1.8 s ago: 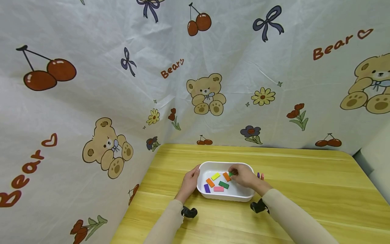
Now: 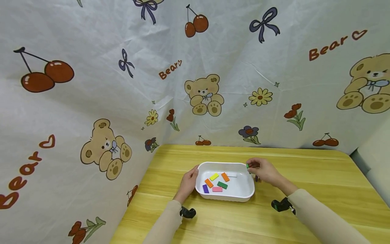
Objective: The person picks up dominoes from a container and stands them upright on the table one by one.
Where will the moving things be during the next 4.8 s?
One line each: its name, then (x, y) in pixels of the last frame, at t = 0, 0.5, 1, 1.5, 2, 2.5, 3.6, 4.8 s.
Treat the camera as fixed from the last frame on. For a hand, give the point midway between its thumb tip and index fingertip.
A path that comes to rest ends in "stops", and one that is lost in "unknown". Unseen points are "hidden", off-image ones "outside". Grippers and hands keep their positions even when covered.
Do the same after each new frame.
green domino: (247, 166) (255, 165) (262, 167) (265, 170) (265, 174) (265, 176) (265, 177) hidden
right hand: (250, 168) (258, 167) (265, 169) (268, 173) (268, 176) (269, 176) (270, 177) (258, 171)

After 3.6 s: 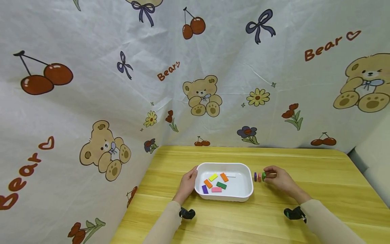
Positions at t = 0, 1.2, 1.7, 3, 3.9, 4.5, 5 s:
right hand: (268, 176) (256, 170) (249, 170) (235, 171) (232, 171) (230, 173) (230, 175)

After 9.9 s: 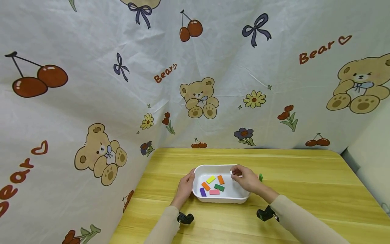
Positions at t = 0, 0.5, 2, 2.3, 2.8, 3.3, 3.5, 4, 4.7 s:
white domino: (231, 172) (238, 171) (259, 171) (264, 171) (267, 171) (266, 173) (266, 175) stops
right hand: (234, 175) (241, 175) (261, 173) (266, 172) (269, 172) (269, 175) (269, 176) stops

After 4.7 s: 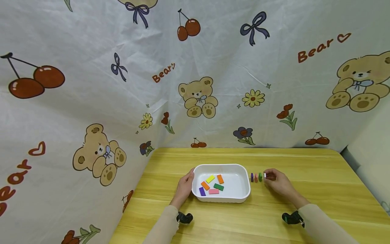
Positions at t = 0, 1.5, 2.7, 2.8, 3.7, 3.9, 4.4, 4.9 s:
right hand: (268, 178) (261, 172) (242, 173) (241, 173) (231, 174) (230, 174) (225, 175) (222, 176)

